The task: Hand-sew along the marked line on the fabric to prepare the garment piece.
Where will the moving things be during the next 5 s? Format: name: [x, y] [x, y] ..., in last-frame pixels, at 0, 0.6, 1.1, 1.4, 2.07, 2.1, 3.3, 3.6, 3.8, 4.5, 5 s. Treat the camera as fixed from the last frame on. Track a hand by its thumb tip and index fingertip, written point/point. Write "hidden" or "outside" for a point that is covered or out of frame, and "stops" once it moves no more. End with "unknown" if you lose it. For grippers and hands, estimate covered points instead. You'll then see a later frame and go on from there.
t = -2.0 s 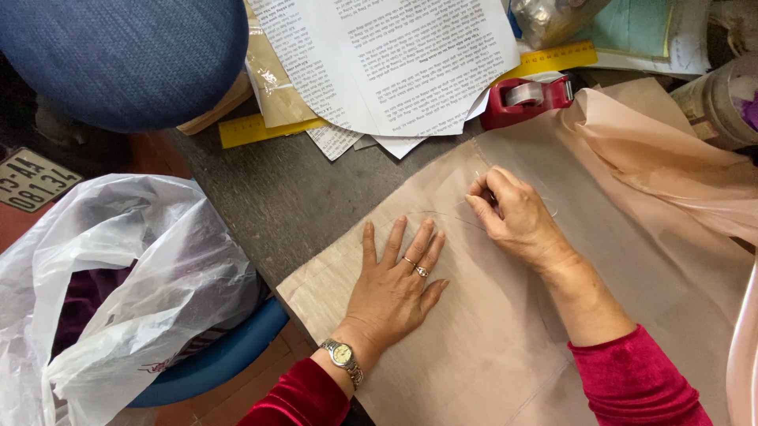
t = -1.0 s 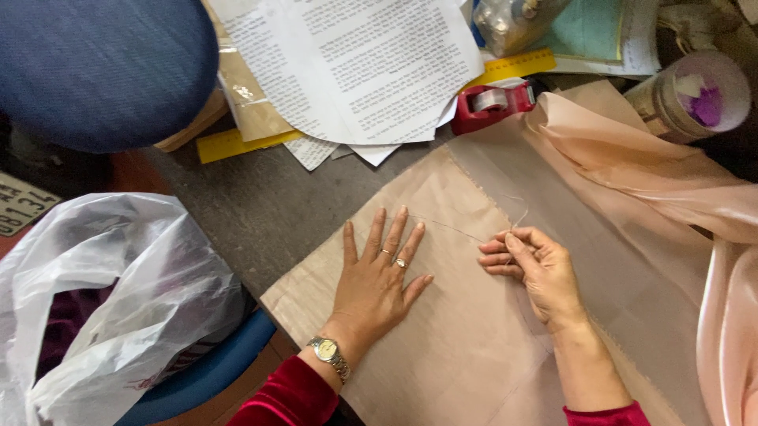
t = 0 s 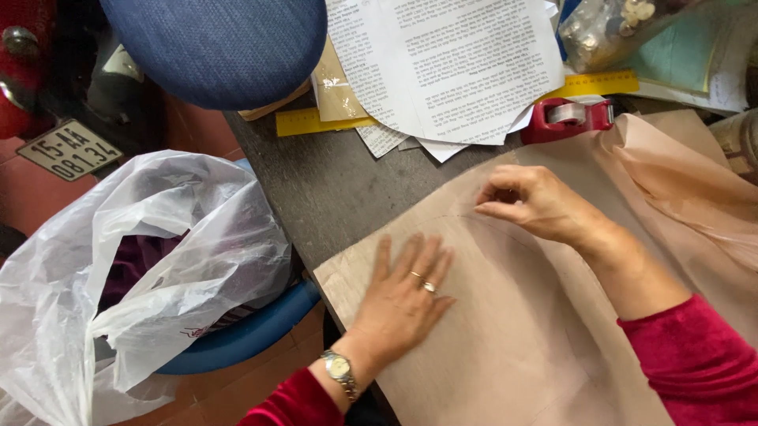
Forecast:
sewing needle with white thread: [470, 208] [460, 209] [465, 212] [461, 220] [460, 225] [460, 225] [458, 224] [456, 224] [460, 223] [455, 223] [452, 222]
left hand: [455, 299]/[452, 251] [468, 310]/[466, 254] [465, 305]/[457, 247] [473, 297]/[466, 248] stops
right hand: [476, 210]/[480, 209] [471, 212]/[473, 211] [473, 214]/[472, 213] [472, 221]/[470, 220] [482, 226]/[473, 229] [483, 226]/[473, 229] [469, 226]/[472, 224] [463, 225]/[473, 223] [466, 223]/[476, 223] [462, 223]/[469, 223] [460, 225]/[466, 222]

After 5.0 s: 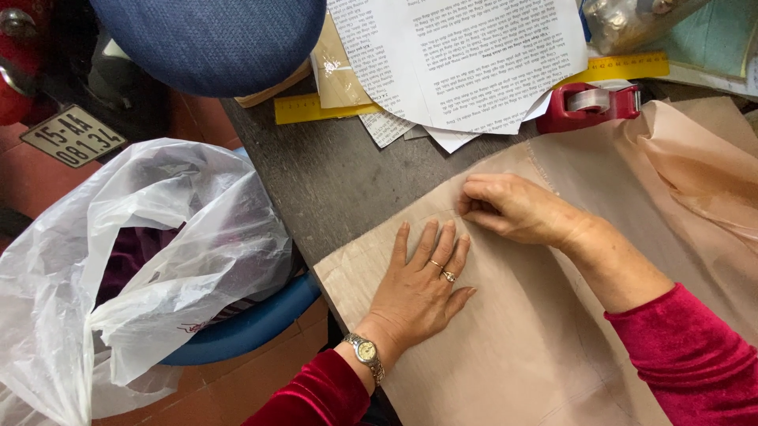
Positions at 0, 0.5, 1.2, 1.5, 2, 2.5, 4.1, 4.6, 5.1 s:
sewing needle with white thread: [456, 214] [454, 214] [451, 217] [456, 215] [445, 217] [432, 216] [731, 34] hidden hidden
right hand: [465, 218]/[471, 214] [467, 219]/[474, 218] [458, 220]/[467, 217] [470, 218]/[476, 216] [459, 219]/[461, 209] [442, 220]/[442, 214] [740, 30]/[736, 36] unknown

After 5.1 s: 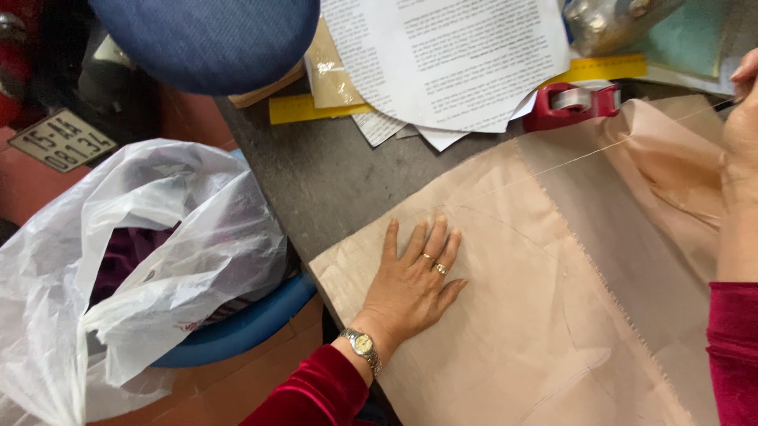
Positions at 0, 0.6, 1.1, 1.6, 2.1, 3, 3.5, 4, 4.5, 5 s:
sewing needle with white thread: hidden outside outside outside outside outside [583, 118] [442, 198] [439, 206] [438, 215]
left hand: [465, 283]/[458, 233] [461, 280]/[455, 231] [459, 280]/[452, 233] [458, 282]/[452, 232] [459, 279]/[452, 232] [459, 280]/[452, 231] [462, 280]/[456, 231] [460, 291]/[450, 235] [451, 297]/[440, 245] [455, 289]/[446, 238]
right hand: [754, 64]/[740, 80] outside outside outside outside outside [587, 118]/[585, 107] [446, 200]/[451, 203] [446, 206]/[454, 205] [451, 212]/[455, 217]

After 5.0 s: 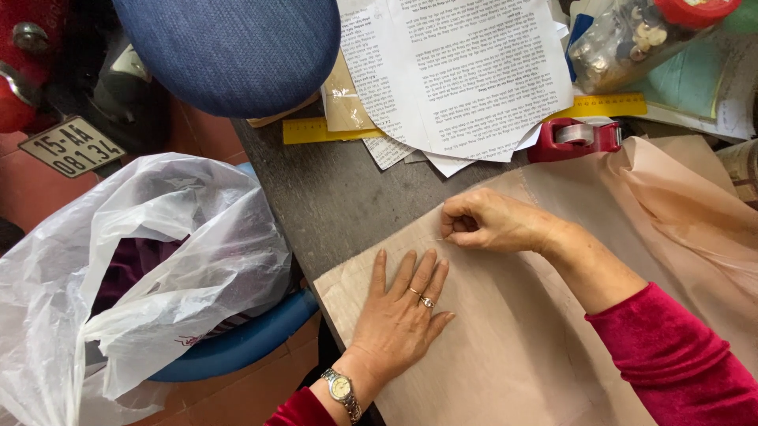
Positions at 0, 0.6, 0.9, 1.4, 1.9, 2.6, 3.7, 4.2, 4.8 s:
sewing needle with white thread: [439, 239] [439, 241] [437, 241] [437, 238] [437, 238] [438, 239] [436, 242] [424, 244] [413, 246]
right hand: [452, 237]/[456, 242] [451, 237]/[454, 241] [447, 239]/[452, 240] [448, 237]/[452, 236] [449, 235]/[449, 236] [450, 234]/[454, 236] [448, 238]/[449, 239] [422, 246]/[424, 235] [423, 245]/[426, 245]

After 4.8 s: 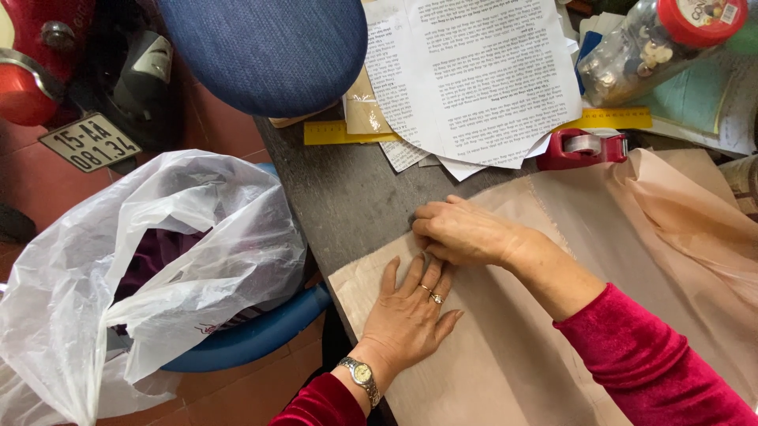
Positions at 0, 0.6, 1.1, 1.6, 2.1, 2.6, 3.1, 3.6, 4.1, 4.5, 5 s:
sewing needle with white thread: [423, 248] [413, 215] [525, 145] [609, 114] [659, 100] [681, 95] [713, 90] [745, 85] outside outside outside
right hand: [433, 249]/[436, 249] [415, 215]/[423, 217] [521, 146]/[528, 143] [606, 112]/[616, 111] [652, 100]/[670, 101] [678, 92]/[693, 95] [706, 89]/[725, 94] [745, 83]/[754, 91] outside outside outside

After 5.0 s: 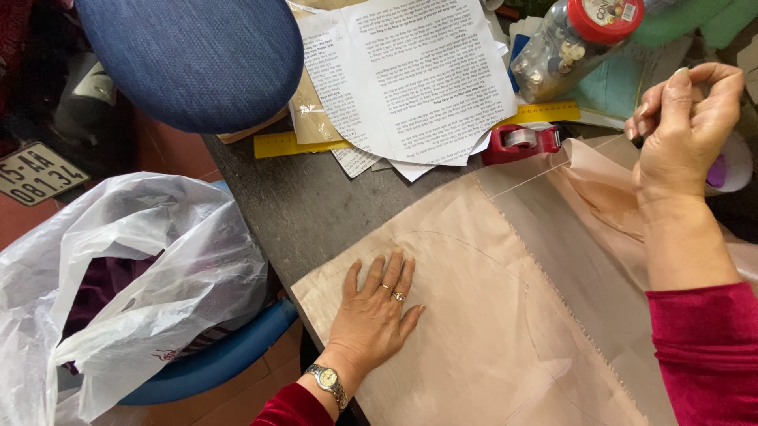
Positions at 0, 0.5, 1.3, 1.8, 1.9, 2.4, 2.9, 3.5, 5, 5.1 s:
sewing needle with white thread: [680, 73] [425, 227] [409, 233] [410, 235] [411, 233] [416, 227] [415, 230] [421, 221] [470, 199] [463, 214]
left hand: [422, 308]/[409, 259] [425, 307]/[412, 259] [431, 303]/[415, 253] [431, 303]/[415, 251] [432, 304]/[415, 252] [431, 305]/[416, 254] [429, 305]/[414, 256] [429, 303]/[417, 255] [430, 299]/[415, 247] [432, 299]/[419, 247]
right hand: [676, 72]/[690, 81] [428, 228]/[410, 200] [413, 233]/[416, 235] [415, 234]/[414, 234] [415, 234]/[417, 234] [424, 231]/[421, 227] [419, 230]/[424, 227] [422, 222]/[436, 223] [472, 204]/[458, 190] [464, 220]/[450, 203]

